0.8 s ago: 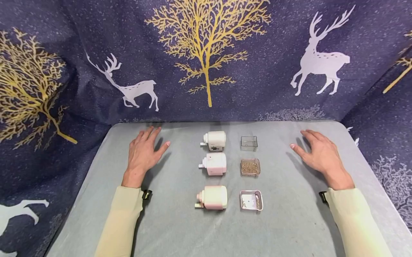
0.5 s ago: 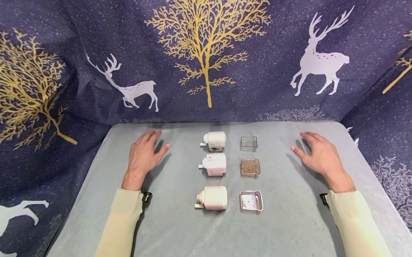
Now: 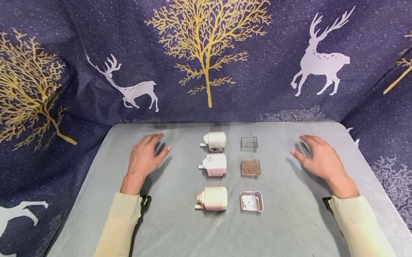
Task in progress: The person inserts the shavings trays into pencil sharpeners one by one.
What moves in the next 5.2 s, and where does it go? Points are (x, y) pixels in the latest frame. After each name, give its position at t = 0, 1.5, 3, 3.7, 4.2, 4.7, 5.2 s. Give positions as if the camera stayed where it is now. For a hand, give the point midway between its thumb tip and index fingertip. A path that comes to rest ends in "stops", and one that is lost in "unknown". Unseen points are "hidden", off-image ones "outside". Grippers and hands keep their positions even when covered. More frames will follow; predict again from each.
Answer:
left hand: (164, 141) (182, 157) (208, 188) (214, 199) stops
right hand: (297, 144) (283, 161) (266, 179) (259, 195) (258, 200) (259, 204) (257, 205)

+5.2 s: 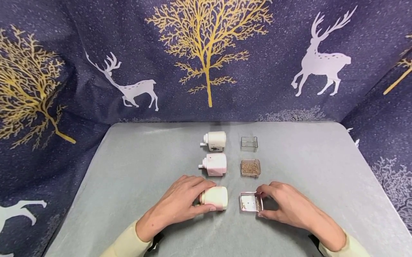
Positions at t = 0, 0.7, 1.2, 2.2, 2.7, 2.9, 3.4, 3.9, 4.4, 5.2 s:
clear pink tray, nearly empty: (250, 202) (246, 201) (243, 201) (238, 201) (236, 202) (235, 202) (234, 202) stops
right hand: (257, 205) (253, 205) (249, 205) (243, 205) (241, 205) (240, 206) (239, 207) (237, 206) (235, 206) (230, 205)

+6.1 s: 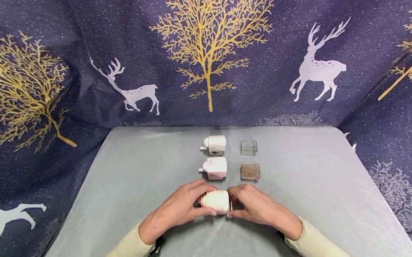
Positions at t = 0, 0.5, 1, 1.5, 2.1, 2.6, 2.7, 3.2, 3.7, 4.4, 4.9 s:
left hand: (216, 205) (217, 205) (217, 206) (217, 205) (217, 205) (216, 203) (217, 203) (212, 193) (208, 185) (205, 173) (207, 168)
right hand: (227, 210) (227, 211) (225, 211) (225, 211) (224, 211) (225, 210) (226, 209) (231, 200) (243, 190) (254, 175) (256, 173)

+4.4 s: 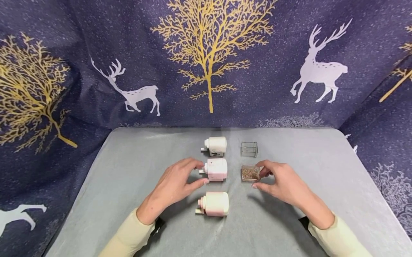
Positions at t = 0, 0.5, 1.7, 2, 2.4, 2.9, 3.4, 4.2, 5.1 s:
clear tray full of brown shavings: (250, 173) (250, 173) (250, 173) (250, 173) (249, 174) (246, 174) (241, 173) (236, 174) (232, 174)
left hand: (205, 174) (207, 169) (212, 167) stops
right hand: (254, 177) (257, 174) (256, 176) (256, 176) (255, 176) (251, 176) (247, 176) (241, 176) (235, 176)

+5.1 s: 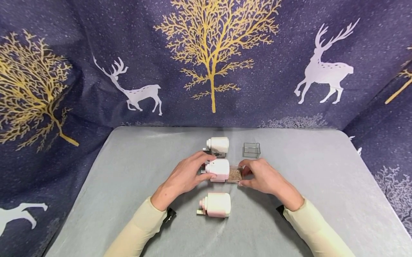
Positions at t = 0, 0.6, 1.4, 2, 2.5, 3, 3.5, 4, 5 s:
right hand: (238, 177) (237, 177) (235, 178) (235, 181) (231, 179) (231, 179) (229, 179) (227, 179) (225, 180)

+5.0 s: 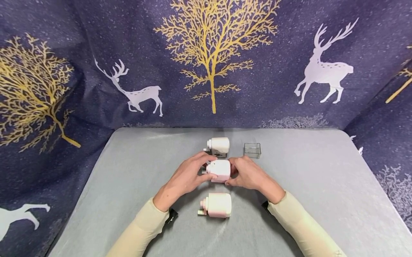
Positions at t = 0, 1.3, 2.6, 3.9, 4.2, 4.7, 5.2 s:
left hand: (215, 168) (216, 168) (214, 160) (211, 144) (214, 143) stops
right hand: (226, 180) (227, 180) (236, 165) (258, 148) (257, 149) stops

